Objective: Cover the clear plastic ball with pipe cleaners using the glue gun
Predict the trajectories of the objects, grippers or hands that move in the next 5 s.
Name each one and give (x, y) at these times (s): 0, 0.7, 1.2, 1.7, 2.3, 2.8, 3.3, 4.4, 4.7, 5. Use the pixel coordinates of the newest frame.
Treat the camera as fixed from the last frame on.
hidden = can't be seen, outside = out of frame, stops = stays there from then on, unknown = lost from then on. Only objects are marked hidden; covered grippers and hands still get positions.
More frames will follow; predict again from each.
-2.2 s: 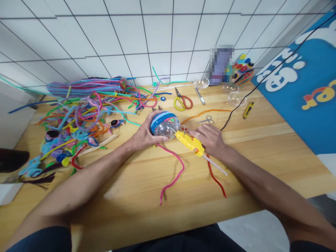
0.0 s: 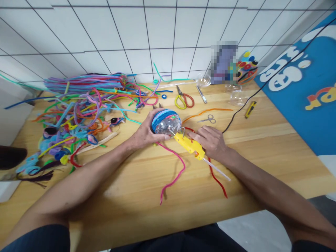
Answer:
yellow hot glue gun: (190, 146) (190, 143) (189, 146) (192, 141) stops

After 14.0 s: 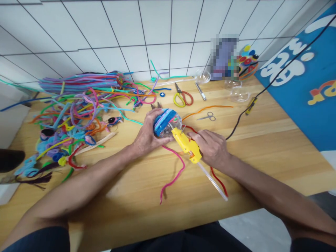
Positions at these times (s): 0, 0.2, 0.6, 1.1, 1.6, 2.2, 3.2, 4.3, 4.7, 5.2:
yellow hot glue gun: (186, 145) (187, 144) (187, 144) (187, 143) (187, 143) (188, 143) (189, 143) (192, 140) (194, 140) (195, 140)

